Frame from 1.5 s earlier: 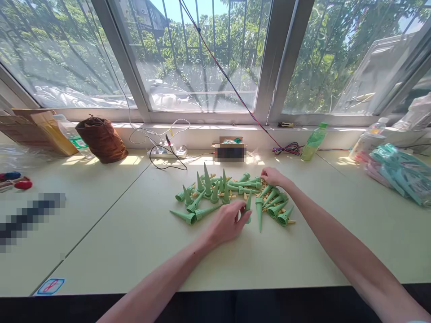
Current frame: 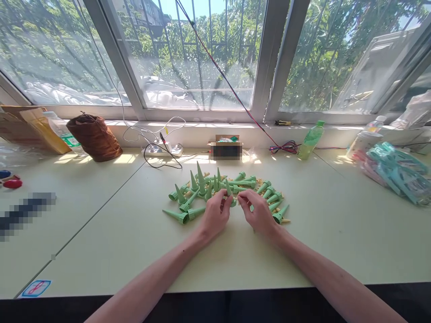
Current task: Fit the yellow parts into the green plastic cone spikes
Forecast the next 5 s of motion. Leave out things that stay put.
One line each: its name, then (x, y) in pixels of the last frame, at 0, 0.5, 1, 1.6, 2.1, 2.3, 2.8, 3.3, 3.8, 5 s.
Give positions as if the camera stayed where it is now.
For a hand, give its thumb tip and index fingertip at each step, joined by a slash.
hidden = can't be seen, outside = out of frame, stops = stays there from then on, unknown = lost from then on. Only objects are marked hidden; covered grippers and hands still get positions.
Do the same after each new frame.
green plastic cone spike: (230, 194) (232, 194) (230, 193) (230, 193) (233, 195) (235, 196) (236, 200) (237, 196) (237, 202) (237, 205)
left hand: (232, 198)/(229, 203) (233, 200)/(232, 201) (233, 197)/(230, 202) (234, 197)/(230, 203) (238, 203)/(237, 200) (238, 206)/(238, 199) (235, 209)/(243, 198) (235, 196)/(234, 194) (236, 196)/(235, 195) (237, 204)/(240, 196)
right hand: (240, 198)/(238, 202) (241, 198)/(238, 202) (240, 198)/(237, 199) (237, 200)/(237, 199) (241, 197)/(241, 203) (242, 196)/(242, 200) (244, 194)/(244, 198) (246, 193)/(246, 197) (244, 195)/(244, 200) (244, 194)/(248, 205)

